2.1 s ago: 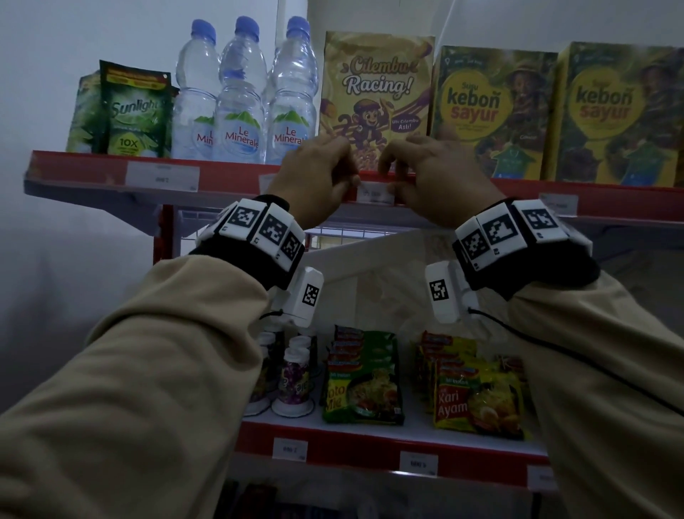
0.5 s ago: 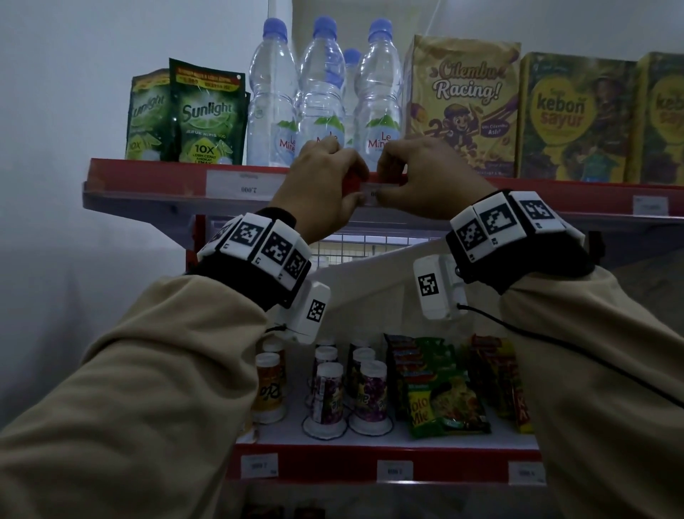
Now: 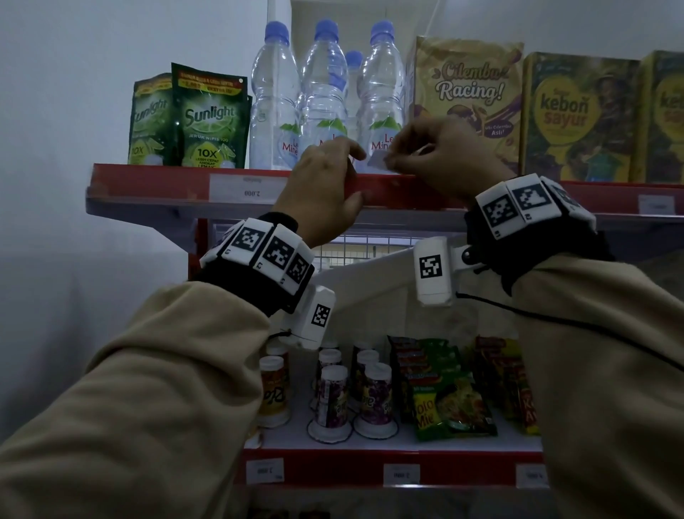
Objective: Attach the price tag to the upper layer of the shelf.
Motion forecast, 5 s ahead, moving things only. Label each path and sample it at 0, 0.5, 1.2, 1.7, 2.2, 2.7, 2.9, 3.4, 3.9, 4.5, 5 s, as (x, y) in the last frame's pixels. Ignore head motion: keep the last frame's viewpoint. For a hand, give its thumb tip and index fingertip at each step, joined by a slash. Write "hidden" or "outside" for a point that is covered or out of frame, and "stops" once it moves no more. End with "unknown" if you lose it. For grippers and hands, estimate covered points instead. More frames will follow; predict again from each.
small white price tag (5.000): (377, 158) (377, 154) (371, 179) (333, 151) (326, 181) (325, 189) (324, 194) (325, 194) (312, 192) (326, 192) hidden
long white price tag (2.000): (246, 189) (246, 189) (246, 189) (246, 189) (246, 189) (246, 189) (246, 189) (246, 189) (246, 189) (225, 188) (229, 189)
left hand: (367, 190)/(361, 156) (367, 155)/(359, 158) (373, 172)/(360, 170) (318, 195)/(307, 167) (320, 179)/(316, 167) (322, 180)/(314, 172) (321, 180)/(311, 174) (320, 182)/(306, 171) (286, 183)/(301, 165) (197, 192)/(197, 158) (210, 189)/(203, 166)
right hand: (386, 160)/(391, 155) (379, 169)/(388, 151) (377, 163)/(374, 153) (350, 155)/(349, 151) (343, 172)/(334, 171) (344, 172)/(336, 176) (342, 171)/(335, 177) (342, 169)/(342, 172) (315, 183)/(316, 171) (222, 189)/(241, 167) (218, 187)/(226, 169)

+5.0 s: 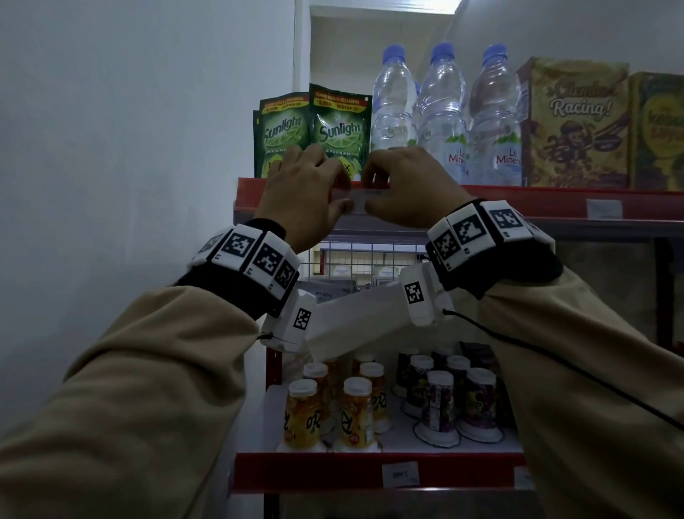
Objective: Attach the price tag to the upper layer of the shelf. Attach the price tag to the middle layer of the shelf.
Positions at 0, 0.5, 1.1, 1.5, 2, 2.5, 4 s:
long white price tag (2.000): (358, 201) (361, 163) (365, 163) (335, 162) (318, 186) (318, 194) (314, 201)
left hand: (354, 202)/(343, 180) (350, 187)/(331, 141) (339, 174)/(328, 170) (308, 196)/(290, 158) (305, 191)/(291, 174) (302, 183)/(288, 185) (290, 267)/(284, 235)
right hand: (362, 200)/(364, 183) (367, 162)/(372, 147) (374, 159)/(375, 143) (347, 158)/(351, 143) (336, 172)/(332, 164) (341, 191)/(340, 179) (357, 267)/(356, 258)

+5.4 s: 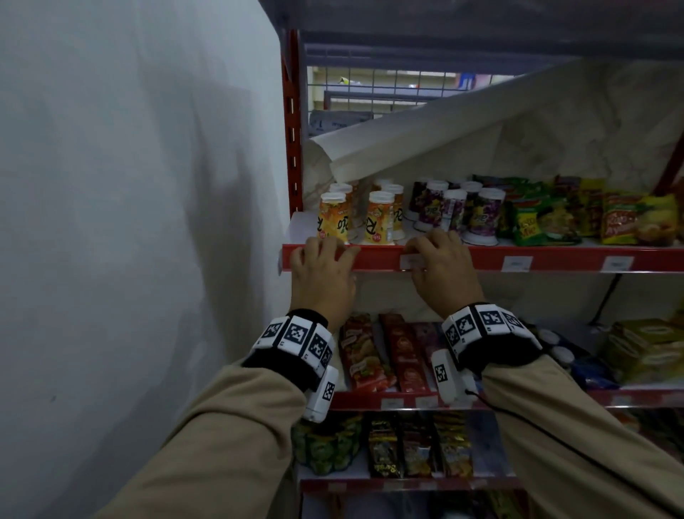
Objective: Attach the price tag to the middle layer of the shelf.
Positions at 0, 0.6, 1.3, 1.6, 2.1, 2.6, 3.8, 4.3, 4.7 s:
small white price tag (1.000): (410, 262) (406, 264) (403, 248) (398, 234) (368, 251) (368, 262) (361, 263) stops
left hand: (353, 274)/(355, 245) (380, 278)/(387, 254) (386, 248)/(380, 248) (367, 259)/(366, 247) (358, 256)/(354, 248) (357, 255)/(354, 250) (441, 267)/(436, 244) (499, 270)/(496, 249) (494, 266)/(494, 255)
right hand: (421, 263)/(413, 249) (417, 264)/(415, 257) (402, 248)/(404, 237) (405, 230)/(400, 229) (376, 247)/(372, 244) (378, 259)/(376, 255) (492, 268)/(495, 254) (522, 268)/(523, 255) (513, 261)/(516, 256)

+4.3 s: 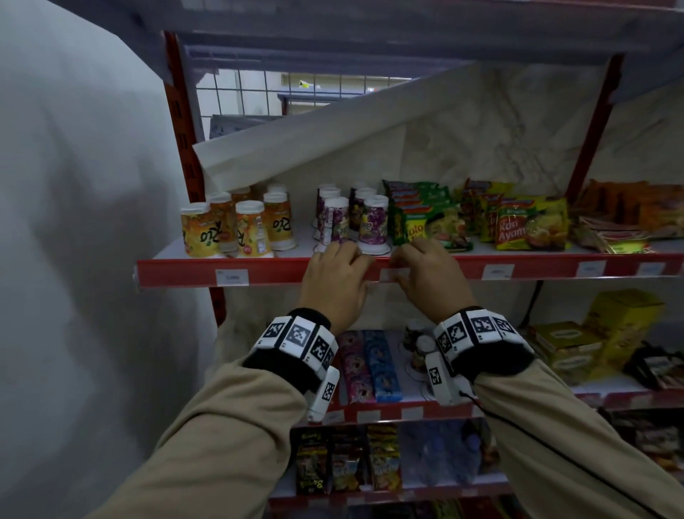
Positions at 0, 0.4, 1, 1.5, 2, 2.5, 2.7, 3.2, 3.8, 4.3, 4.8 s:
small white price tag (1.000): (391, 275) (391, 273) (380, 255) (365, 255) (366, 272) stops
left hand: (367, 281)/(368, 259) (363, 277)/(366, 265) (369, 258)/(362, 256) (351, 270)/(350, 250) (347, 270)/(346, 266) (346, 269)/(345, 267) (348, 267)/(345, 266) (336, 272)/(343, 264) (416, 279)/(417, 257) (460, 280)/(461, 262) (465, 270)/(462, 265)
right hand: (398, 279)/(398, 265) (387, 271)/(390, 267) (389, 258)/(390, 251) (381, 252)/(375, 251) (382, 270)/(381, 266) (380, 270)/(381, 267) (381, 269)/(382, 267) (394, 279)/(398, 267) (467, 276)/(474, 264) (498, 275)/(497, 261) (500, 259)/(504, 256)

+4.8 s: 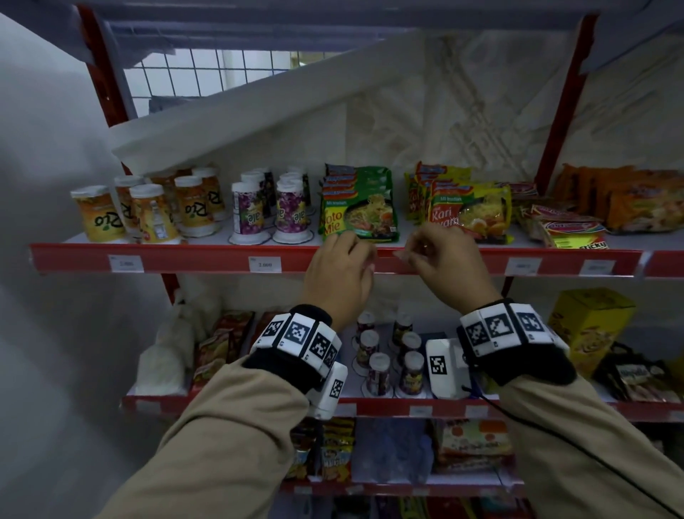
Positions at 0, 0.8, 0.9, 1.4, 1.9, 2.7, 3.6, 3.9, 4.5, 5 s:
small white price tag (3.000): (404, 255) (389, 243) (385, 237) (367, 257) (364, 266) stops
small white price tag (3.000): (523, 266) (523, 266) (523, 266) (523, 266) (523, 266) (523, 266) (523, 266) (521, 265) (518, 267) (528, 247)
left hand: (367, 262)/(367, 257) (363, 253)/(358, 251) (351, 255)/(349, 248) (356, 255)/(347, 255) (347, 255)/(343, 258) (343, 253)/(344, 252) (468, 275)/(463, 244) (489, 277)/(489, 248) (493, 278)/(492, 260) (513, 255)/(492, 248)
right hand: (409, 251)/(411, 248) (407, 240)/(401, 239) (402, 235)/(397, 235) (379, 256)/(376, 253) (381, 264)/(378, 258) (384, 267)/(391, 257) (494, 273)/(513, 257) (520, 272)/(522, 255) (533, 270)/(525, 262) (528, 250)/(539, 237)

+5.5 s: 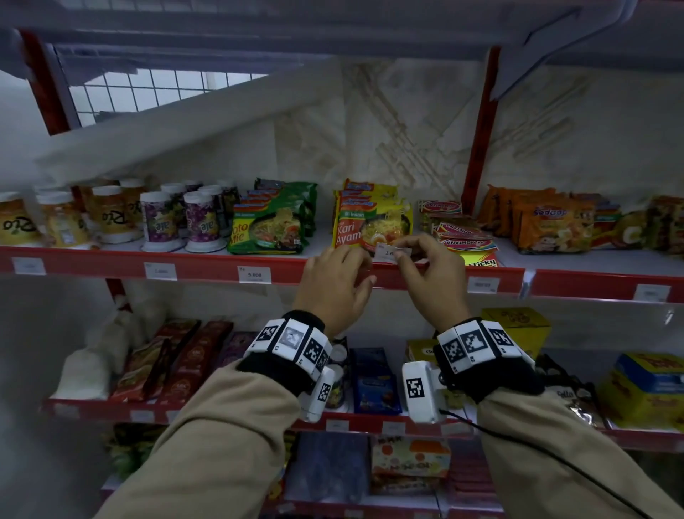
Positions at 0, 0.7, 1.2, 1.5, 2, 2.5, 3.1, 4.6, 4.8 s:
small white price tag (3.000): (389, 253) (371, 279) stops
left hand: (372, 275)/(364, 267) (359, 272)/(355, 270) (356, 273)/(352, 270) (350, 278)/(352, 272) (348, 276)/(348, 272) (421, 289)/(418, 262) (462, 286)/(457, 276) (466, 279)/(460, 273) (467, 278)/(458, 275)
right hand: (398, 250)/(394, 248) (384, 276)/(383, 272) (388, 278)/(388, 275) (388, 280)/(391, 277) (410, 285)/(411, 276) (472, 288)/(480, 277) (482, 286)/(483, 276) (494, 277)/(493, 275) (497, 282)/(495, 276)

